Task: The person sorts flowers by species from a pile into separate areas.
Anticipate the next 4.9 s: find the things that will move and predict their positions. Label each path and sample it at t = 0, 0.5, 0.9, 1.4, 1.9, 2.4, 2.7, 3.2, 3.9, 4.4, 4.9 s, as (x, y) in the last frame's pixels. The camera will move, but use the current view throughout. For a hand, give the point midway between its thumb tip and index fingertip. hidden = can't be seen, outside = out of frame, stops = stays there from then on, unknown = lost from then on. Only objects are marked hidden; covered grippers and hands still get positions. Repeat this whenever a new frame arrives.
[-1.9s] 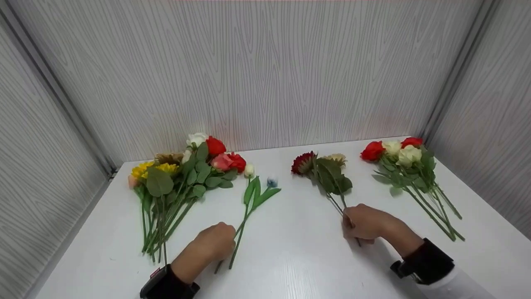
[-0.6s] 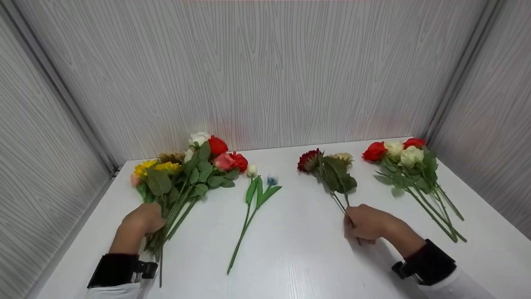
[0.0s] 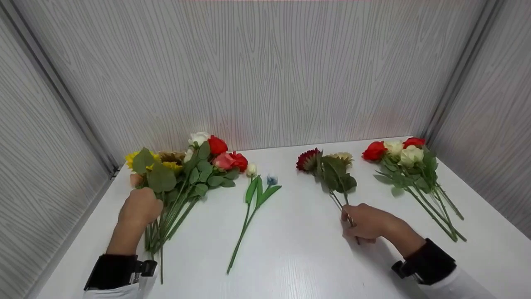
yellow sunflower with broad leaf: (148, 173) (175, 149) (234, 156) (299, 191) (321, 199) (361, 162) (359, 158) (356, 160) (337, 162) (335, 168) (335, 168)
yellow sunflower: (170, 170) (170, 170) (170, 170) (170, 170) (170, 170) (170, 170) (170, 170) (170, 170) (153, 189) (155, 184) (177, 163)
left hand: (151, 203) (175, 192) (236, 206) (288, 255) (296, 275) (287, 264) (276, 247) (204, 192) (157, 216) (152, 208) (180, 189)
right hand: (340, 225) (336, 216) (322, 220) (295, 243) (301, 236) (334, 186) (341, 186) (350, 181) (346, 193) (342, 201) (343, 193)

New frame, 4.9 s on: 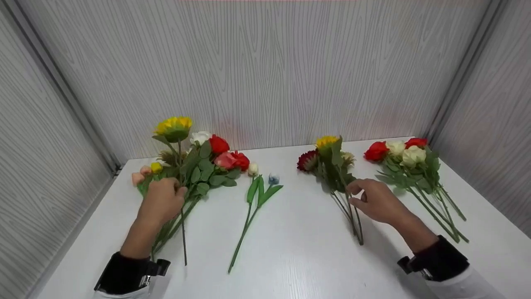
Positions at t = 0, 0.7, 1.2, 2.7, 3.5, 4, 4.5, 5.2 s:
yellow sunflower: (179, 162) (259, 188) (260, 195) (324, 165) (317, 175) (312, 179) (301, 181) (301, 181)
cream sunflower: (169, 159) (169, 159) (169, 159) (170, 171) (167, 173) (186, 148) (205, 150) (259, 162)
left hand: (182, 188) (263, 218) (285, 229) (161, 208) (164, 194) (179, 184) (195, 188) (237, 211)
right hand: (345, 193) (313, 220) (296, 267) (344, 199) (341, 211) (339, 212) (338, 222) (322, 219)

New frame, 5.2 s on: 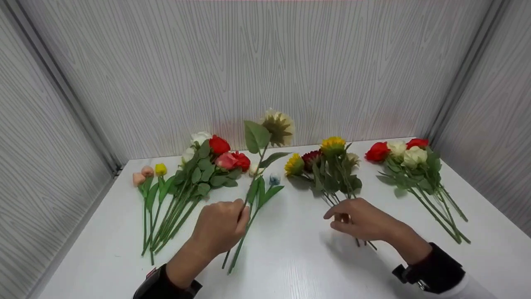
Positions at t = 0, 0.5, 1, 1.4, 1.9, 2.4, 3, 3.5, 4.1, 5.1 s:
cream sunflower: (261, 162) (321, 201) (310, 192) (316, 170) (333, 157) (325, 169) stops
pink tulip: (151, 198) (151, 198) (151, 198) (151, 198) (151, 198) (150, 199) (147, 189) (200, 172) (246, 210) (250, 212)
left hand: (238, 211) (281, 251) (285, 261) (262, 227) (186, 186) (140, 217) (147, 192) (194, 191) (226, 222) (155, 193)
right hand: (323, 219) (293, 254) (299, 241) (312, 214) (333, 191) (342, 197) (341, 204) stops

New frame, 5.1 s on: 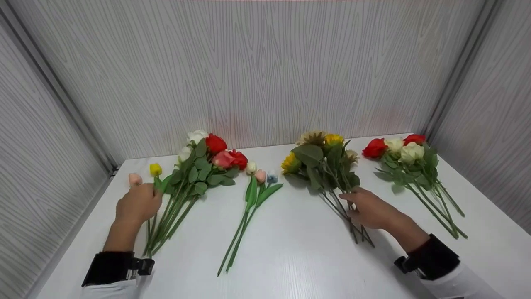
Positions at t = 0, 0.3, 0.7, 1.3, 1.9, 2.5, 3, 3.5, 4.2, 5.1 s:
peach-pink tulip: (136, 182) (138, 191) (139, 200) (181, 176) (236, 210) (242, 206) stops
yellow tulip: (159, 188) (159, 188) (159, 188) (159, 188) (159, 188) (159, 188) (159, 188) (153, 202) (183, 159) (247, 206)

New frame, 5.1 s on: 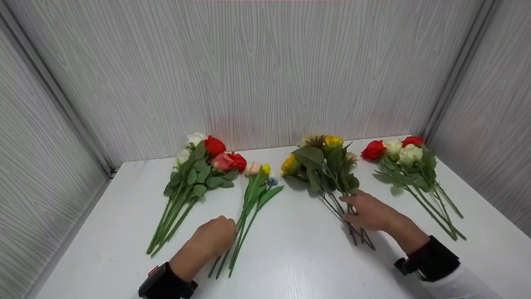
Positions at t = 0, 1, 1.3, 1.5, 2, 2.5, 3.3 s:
white rose: (188, 166) (188, 166) (189, 166) (183, 165) (202, 144) (279, 155) (318, 179)
left hand: (227, 231) (161, 213) (164, 213) (165, 201) (187, 190) (247, 215) (276, 245)
right hand: (338, 203) (337, 202) (338, 203) (337, 200) (337, 189) (309, 210) (291, 225)

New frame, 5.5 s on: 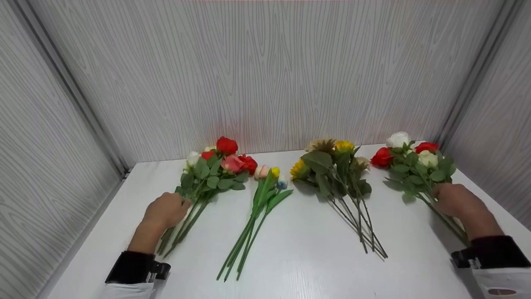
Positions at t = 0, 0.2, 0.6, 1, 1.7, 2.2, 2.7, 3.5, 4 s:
red rose: (199, 180) (200, 180) (187, 158) (211, 150) (295, 191) (335, 215) (345, 203) (403, 147) (431, 167)
left hand: (183, 204) (179, 200) (178, 186) (195, 188) (260, 230) (286, 261) (293, 257) (197, 184) (178, 216)
right hand: (433, 196) (430, 194) (421, 187) (394, 179) (321, 223) (303, 251) (312, 236) (392, 169) (429, 186)

